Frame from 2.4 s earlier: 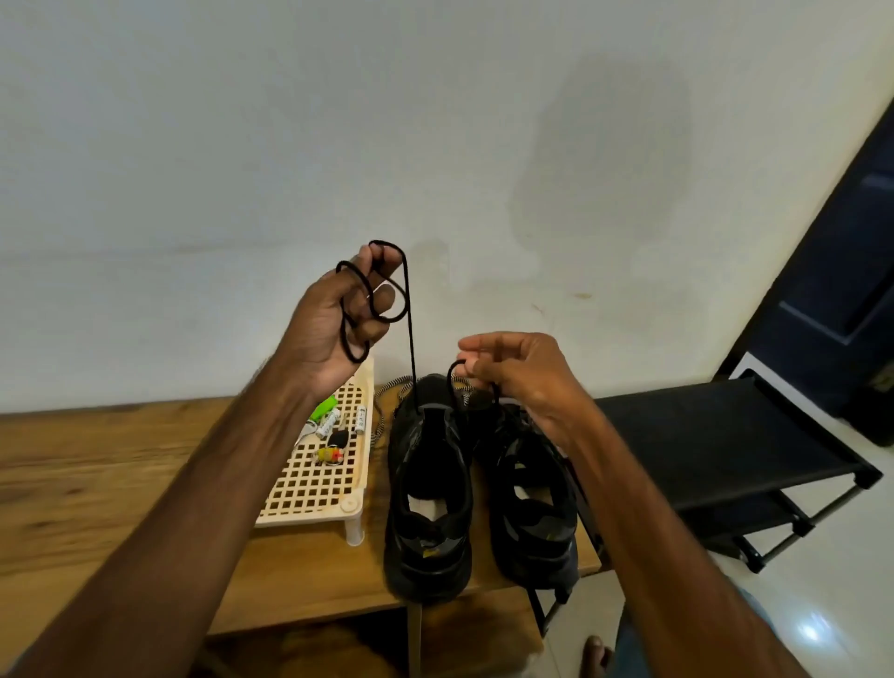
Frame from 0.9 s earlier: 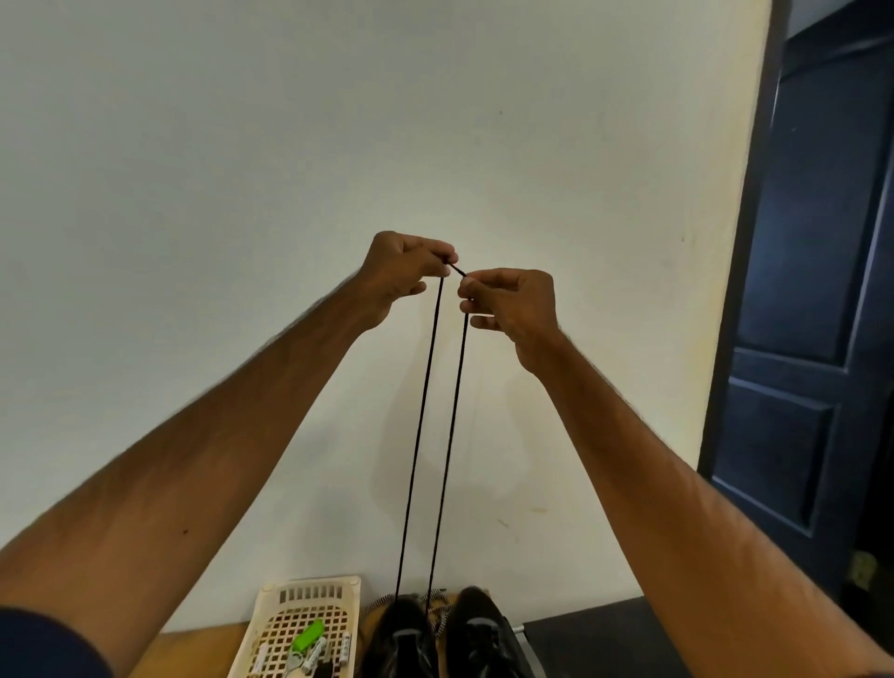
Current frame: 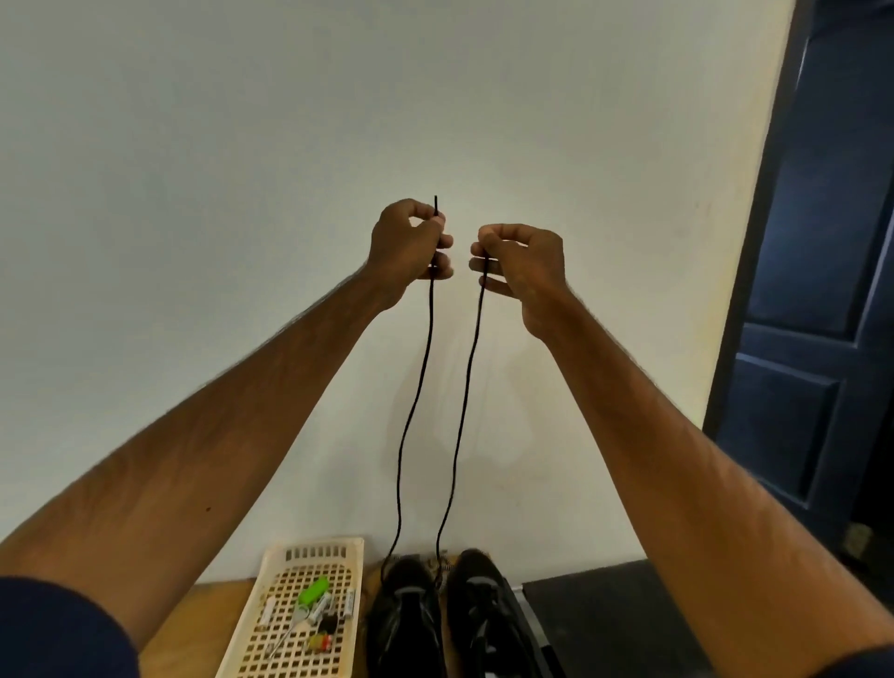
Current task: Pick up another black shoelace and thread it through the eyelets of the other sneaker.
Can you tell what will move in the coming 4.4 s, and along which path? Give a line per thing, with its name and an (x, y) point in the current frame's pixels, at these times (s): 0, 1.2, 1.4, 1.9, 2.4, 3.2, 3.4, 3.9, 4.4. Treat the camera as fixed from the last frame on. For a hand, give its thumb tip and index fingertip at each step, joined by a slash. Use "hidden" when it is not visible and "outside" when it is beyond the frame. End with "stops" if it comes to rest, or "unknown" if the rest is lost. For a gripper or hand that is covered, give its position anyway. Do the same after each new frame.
black shoelace: (418, 394) (430, 587) (432, 585) (380, 587) (381, 401) (446, 384) (445, 407) (361, 612) (360, 599)
left hand: (435, 221)/(438, 223) (423, 581)/(422, 579) (423, 580)/(421, 577) (407, 490)/(412, 508) (425, 258)/(431, 265) (472, 213)/(459, 206) (466, 264)/(457, 264) (427, 502)/(428, 506) (345, 481)/(342, 481)
right hand: (484, 236)/(479, 238) (439, 588)/(439, 590) (451, 581)/(450, 582) (481, 499)/(467, 497) (484, 245)/(474, 259) (467, 210)/(476, 208) (470, 265)/(471, 265) (454, 516)/(444, 517) (449, 579)/(445, 584)

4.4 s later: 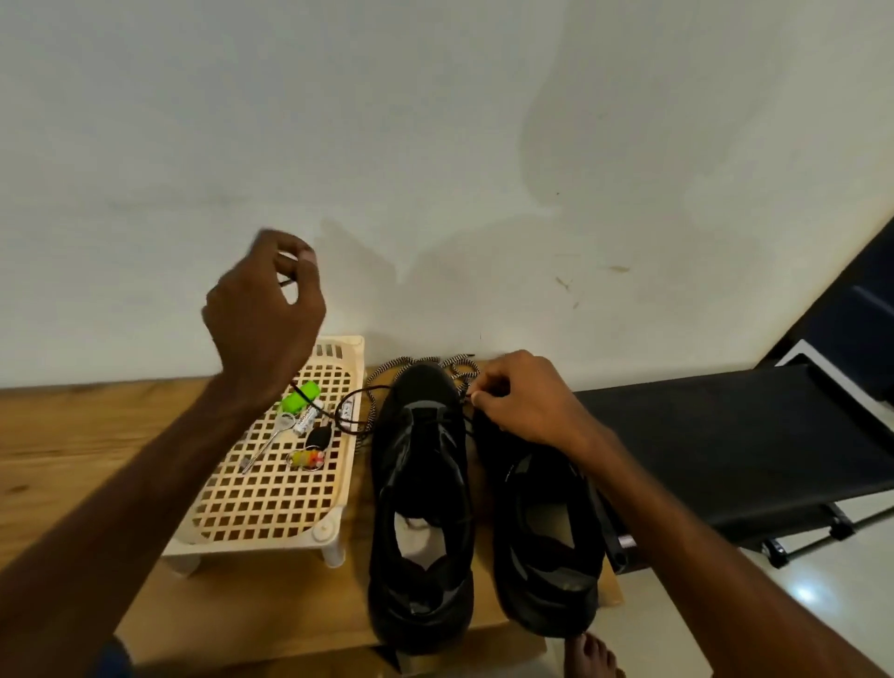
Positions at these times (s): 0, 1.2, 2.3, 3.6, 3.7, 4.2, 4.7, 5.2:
black shoelace: (349, 419) (452, 392) (410, 421) (400, 403) (406, 405) (360, 413) (364, 414) (402, 417)
left hand: (306, 252)/(304, 252) (429, 413)/(413, 410) (403, 420)/(407, 407) (392, 404)/(393, 392) (400, 425)/(403, 412) (360, 321)/(358, 328) (379, 345)/(395, 358) (405, 430)/(406, 401)
right hand: (478, 396)/(472, 400) (469, 384)/(459, 378) (429, 418)/(426, 425) (450, 379)/(444, 376) (456, 384)/(450, 380) (450, 409)/(446, 403) (443, 411)/(444, 408) (445, 414)/(444, 406)

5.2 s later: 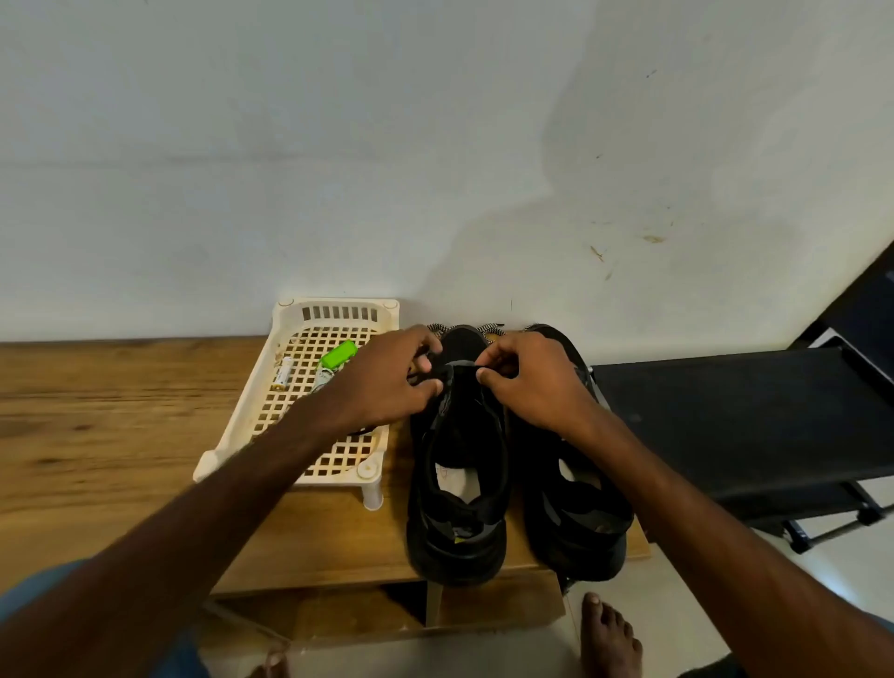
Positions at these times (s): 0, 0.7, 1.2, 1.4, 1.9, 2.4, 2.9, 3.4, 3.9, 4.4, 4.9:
black shoelace: (440, 372) (412, 391) (368, 448) (382, 400) (431, 330) (447, 345) (409, 345) (465, 362) (476, 362) (444, 372) (469, 378)
left hand: (444, 383)/(444, 357) (446, 345)/(444, 393) (416, 378)/(410, 376) (425, 330)/(411, 366) (443, 287)/(432, 249) (476, 311)/(486, 300) (401, 310)/(392, 331) (489, 360)/(508, 336) (482, 352)/(492, 341) (450, 353)/(449, 356) (469, 379)/(471, 370)
right hand: (481, 371)/(480, 364) (474, 376)/(481, 368) (471, 377)/(479, 369) (474, 376)/(479, 366) (463, 320)/(439, 338) (478, 325)/(467, 360) (522, 350)/(514, 357) (496, 351)/(493, 359) (492, 353)/(490, 361) (460, 377)/(481, 381) (491, 371)/(483, 370)

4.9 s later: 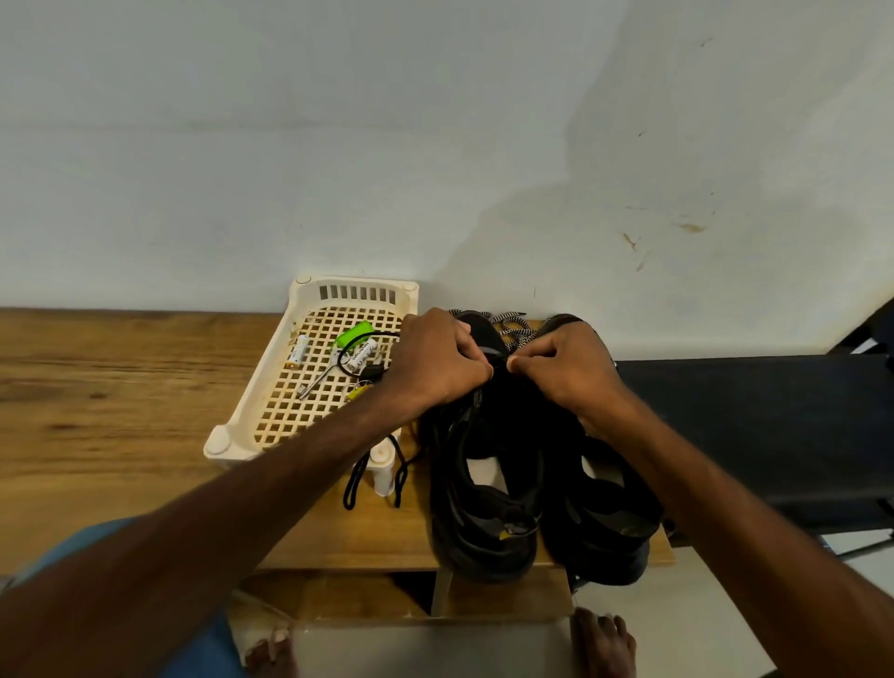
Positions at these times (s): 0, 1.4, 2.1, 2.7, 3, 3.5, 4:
black shoelace: (489, 366) (458, 303) (459, 308) (576, 288) (652, 284) (585, 301) (551, 316)
left hand: (489, 367)/(492, 358) (433, 255)/(432, 250) (455, 288)/(448, 287) (498, 355)/(500, 338) (486, 376)/(485, 342) (507, 327)/(506, 324) (515, 320)/(530, 322)
right hand: (512, 360)/(504, 358) (519, 374)/(516, 374) (534, 374)/(523, 373) (602, 256)/(579, 265) (658, 245)/(648, 245) (595, 299)/(585, 309) (576, 291)/(578, 301)

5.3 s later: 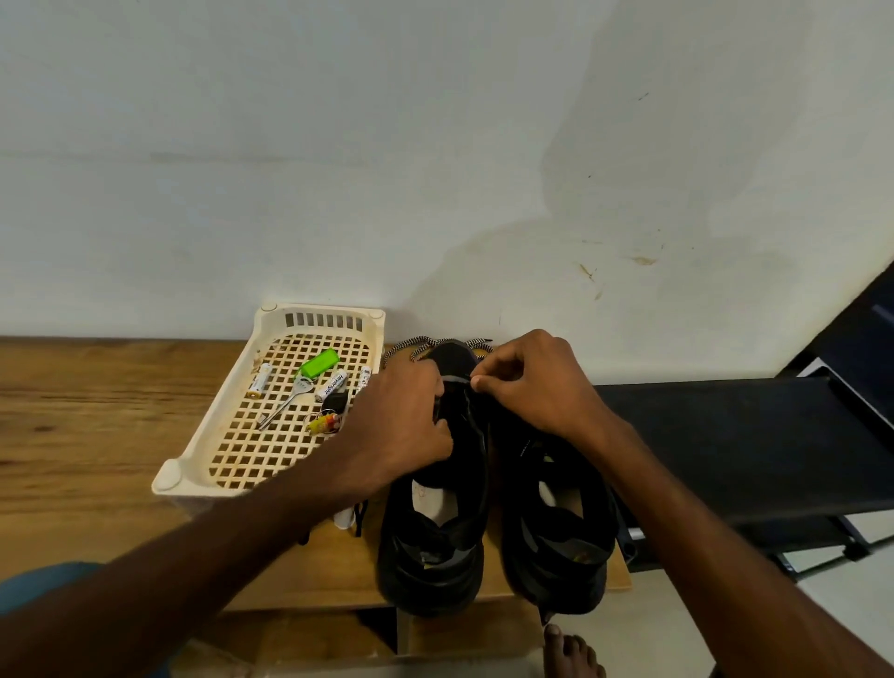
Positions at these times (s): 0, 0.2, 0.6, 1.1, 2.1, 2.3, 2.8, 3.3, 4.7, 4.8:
black shoelace: (461, 383) (458, 385) (442, 394) (431, 399) (434, 397) (434, 396) (432, 397) (433, 396) (443, 378) (445, 380)
left hand: (452, 424)/(444, 392) (449, 406)/(433, 388) (438, 397)/(434, 389) (427, 396)/(430, 389) (433, 394)/(432, 388) (430, 394)/(431, 389) (429, 394)/(431, 397) (432, 392)/(432, 392) (416, 352)/(426, 358) (413, 395)/(429, 390)
right hand: (476, 377)/(472, 377) (470, 380)/(466, 382) (456, 391)/(451, 396) (451, 402)/(443, 407) (454, 402)/(451, 415) (451, 401)/(452, 418) (446, 399)/(441, 401) (449, 403)/(443, 407) (491, 358)/(476, 353) (502, 357)/(488, 350)

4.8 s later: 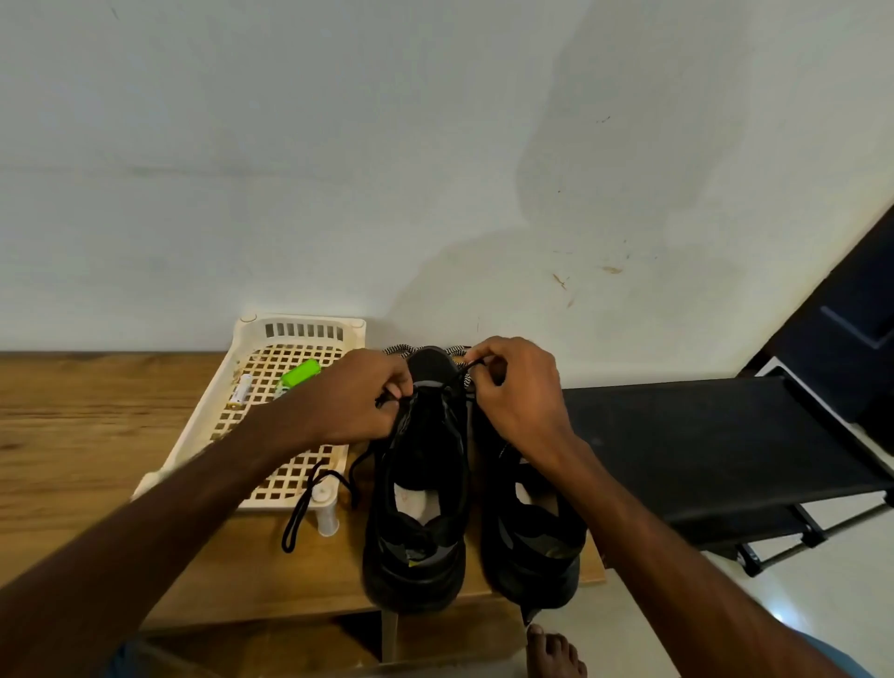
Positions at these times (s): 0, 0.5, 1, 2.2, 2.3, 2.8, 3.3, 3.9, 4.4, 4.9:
black shoelace: (426, 387) (380, 377) (414, 363) (340, 459) (338, 459) (402, 399) (403, 315) (422, 364) (406, 386) (418, 384)
left hand: (395, 402)/(411, 397) (363, 293)/(369, 298) (397, 330)/(404, 344) (401, 398)/(395, 396) (399, 399)/(397, 389) (428, 327)/(456, 335) (357, 299)/(365, 311) (412, 325)/(433, 339) (383, 314)/(371, 387) (398, 334)/(407, 329)
right hand: (480, 363)/(467, 358) (434, 415)/(460, 376) (439, 412)/(475, 371) (442, 411)/(469, 374) (442, 411)/(468, 376) (450, 340)/(422, 355) (475, 326)/(447, 345) (447, 375)/(433, 383) (483, 378)/(487, 391) (460, 370)/(462, 383)

